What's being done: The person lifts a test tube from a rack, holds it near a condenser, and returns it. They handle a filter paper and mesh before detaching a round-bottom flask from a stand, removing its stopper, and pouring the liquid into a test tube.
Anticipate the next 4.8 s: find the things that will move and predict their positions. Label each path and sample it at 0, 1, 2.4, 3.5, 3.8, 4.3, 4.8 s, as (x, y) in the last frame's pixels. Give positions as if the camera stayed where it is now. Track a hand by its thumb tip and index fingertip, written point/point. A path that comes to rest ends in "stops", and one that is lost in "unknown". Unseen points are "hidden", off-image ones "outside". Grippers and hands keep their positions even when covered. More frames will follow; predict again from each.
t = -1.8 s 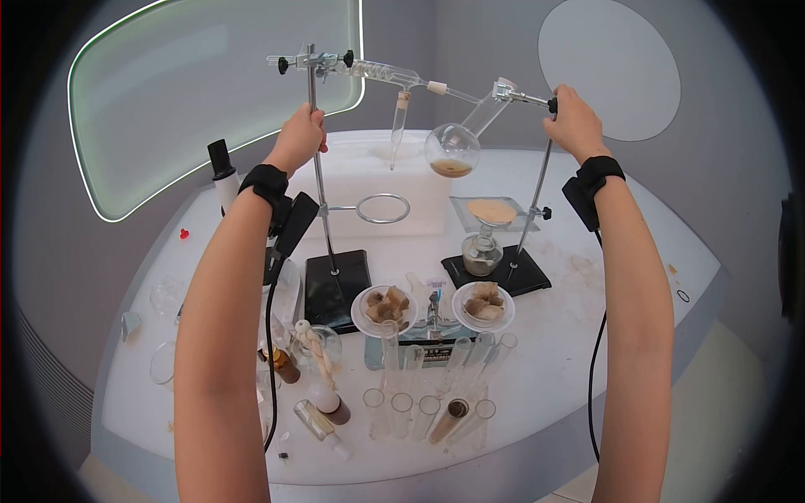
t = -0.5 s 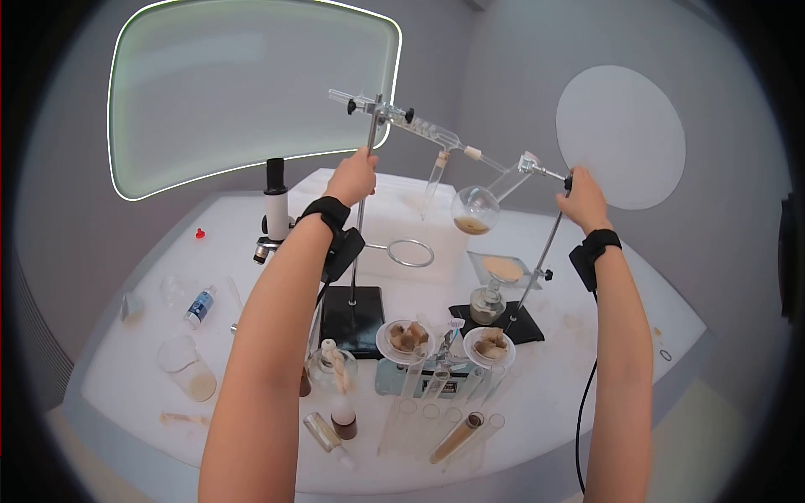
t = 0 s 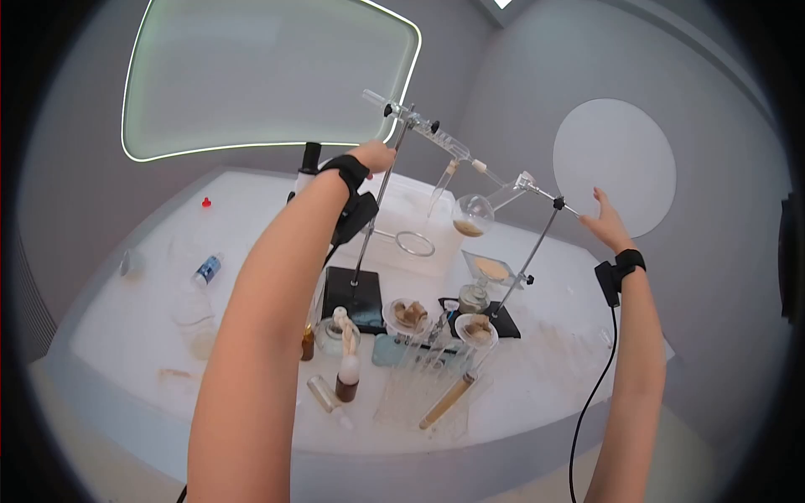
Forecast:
right hand: (583, 218)/(595, 189) (624, 306)/(628, 291) (571, 316)/(576, 303) (533, 302)/(534, 292) (550, 299)/(549, 290) (579, 293)/(590, 276) (576, 289)/(576, 288)

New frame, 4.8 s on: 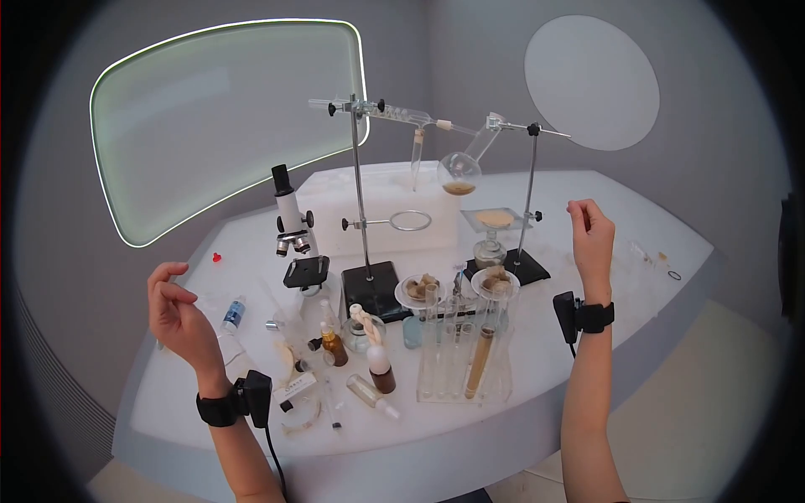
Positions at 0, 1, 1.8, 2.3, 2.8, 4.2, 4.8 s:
clear test tube rack with tubes: (464, 365) (464, 365) (463, 365) (520, 363) (550, 337) (557, 327) (557, 327)
glass alcohol lamp with long wick: (361, 332) (361, 332) (361, 332) (361, 332) (361, 332) (361, 338) (361, 280)
left hand: (176, 292)/(186, 297) (160, 286)/(169, 289) (109, 311)/(114, 310) (117, 307)/(122, 306) (132, 301)/(138, 301) (80, 342)/(83, 341) (78, 347)/(79, 346)
right hand: (575, 208)/(575, 207) (538, 241)/(541, 232) (501, 401)/(509, 339) (550, 402)/(559, 338) (576, 380)/(588, 316) (353, 326)/(361, 312) (362, 257)/(370, 243)

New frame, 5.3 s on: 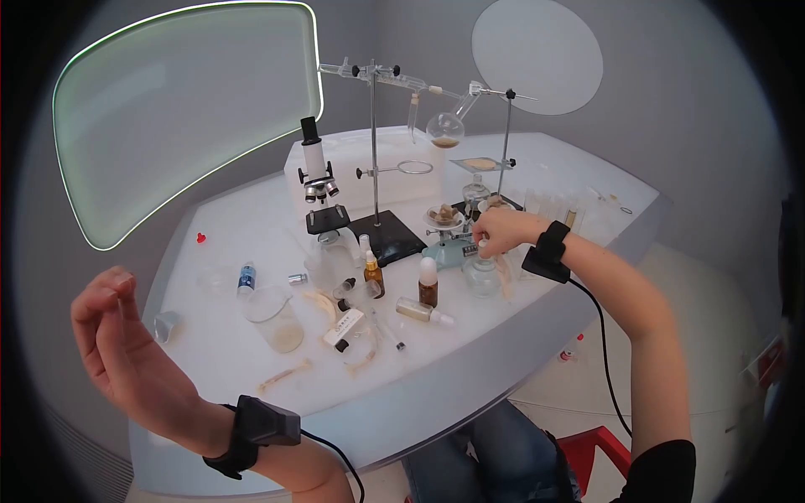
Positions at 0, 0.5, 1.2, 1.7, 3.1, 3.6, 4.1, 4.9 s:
translucent white bottle cap: (428, 269) (428, 269) (428, 269) (428, 269) (407, 243) hidden hidden hidden
left hand: (108, 311)/(116, 294) (111, 311)/(120, 291) (109, 317)/(116, 305) (177, 252)/(186, 234) (423, 253)/(406, 240) (391, 282)/(380, 266) (340, 317)/(338, 302) (364, 306)/(358, 287)
right hand: (484, 253)/(486, 244) (482, 258)/(474, 248) (471, 255)/(464, 242) (531, 217)/(526, 207) (522, 237)/(520, 236) stops

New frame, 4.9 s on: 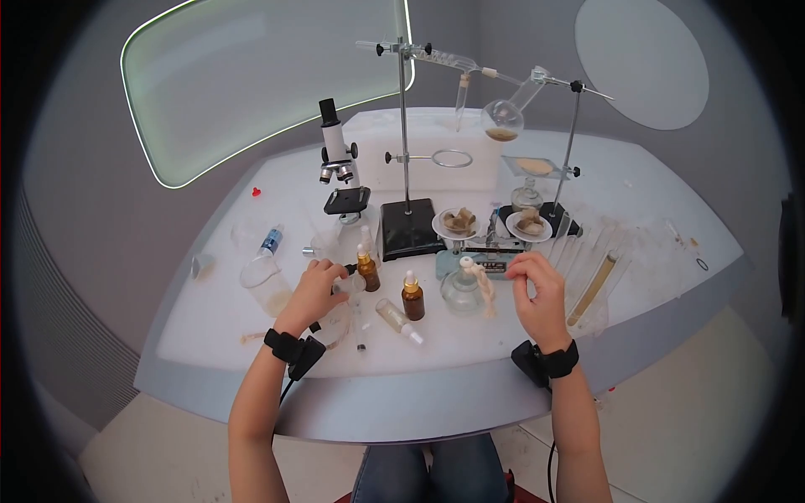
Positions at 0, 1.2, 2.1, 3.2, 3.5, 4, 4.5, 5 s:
small clear bottle with black cap: (336, 288) hidden hidden hidden (300, 266) stops
small clear dropper bottle with black bulb: (351, 269) (351, 269) (339, 255) (313, 279) (305, 287) stops
left hand: (344, 298)/(343, 278) (298, 280)/(303, 269) (335, 268)/(334, 248) (320, 285)/(316, 274) (345, 327)/(338, 317) (319, 296)/(318, 285) (295, 249)/(307, 238) (308, 225)/(304, 211)

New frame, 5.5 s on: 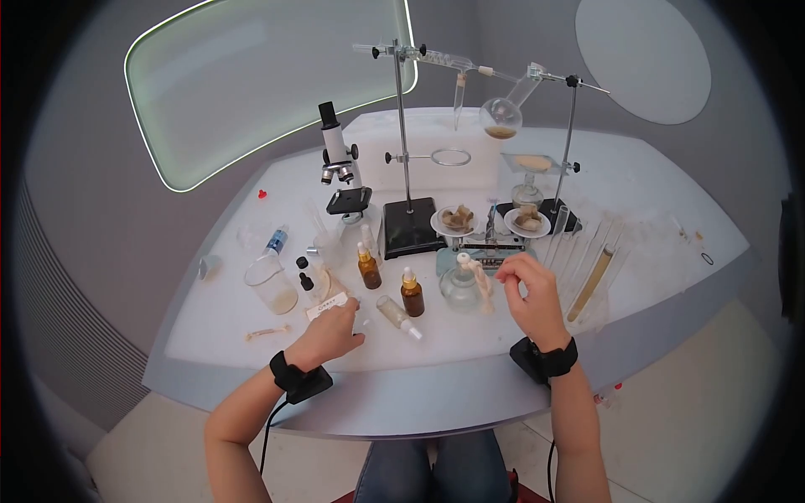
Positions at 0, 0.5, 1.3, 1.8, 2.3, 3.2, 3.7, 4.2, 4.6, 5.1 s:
curved stained paper strip: (332, 340) (332, 340) (332, 340) (332, 340) (333, 338) (270, 325) (276, 331) (270, 325) (269, 322) (271, 294)
left hand: (361, 337)/(353, 314) (327, 315)/(320, 310) (357, 311)/(365, 295) (330, 297)/(337, 281) (329, 346)/(325, 339) (268, 336)/(269, 328) (276, 338)/(273, 331) (264, 332)/(261, 329) (264, 333)/(260, 329) (271, 302)/(266, 299)

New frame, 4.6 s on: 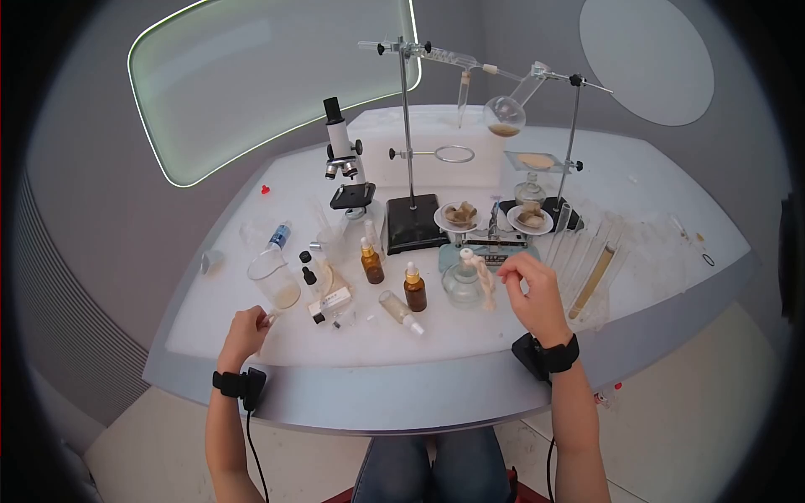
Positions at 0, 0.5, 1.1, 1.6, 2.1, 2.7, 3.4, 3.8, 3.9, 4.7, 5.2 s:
curved stained paper strip: (272, 316) (274, 286) (479, 187) (530, 158) (464, 151) (433, 173) (548, 155) (541, 163) (541, 163) (541, 163) (544, 136)
round tan filter paper: (536, 161) (536, 161) (536, 161) (536, 161) (536, 161) (536, 161) (536, 161) (536, 161) (536, 161) (536, 161) (532, 138)
left hand: (266, 327)/(262, 323) (275, 295)/(269, 292) (481, 188)/(479, 188) (522, 146)/(525, 154) (450, 161)/(446, 151) (422, 177)/(424, 173) (544, 141)/(544, 140) (535, 141)/(532, 134) (535, 133)/(531, 129) (522, 161)/(518, 159) (519, 141)/(514, 145)

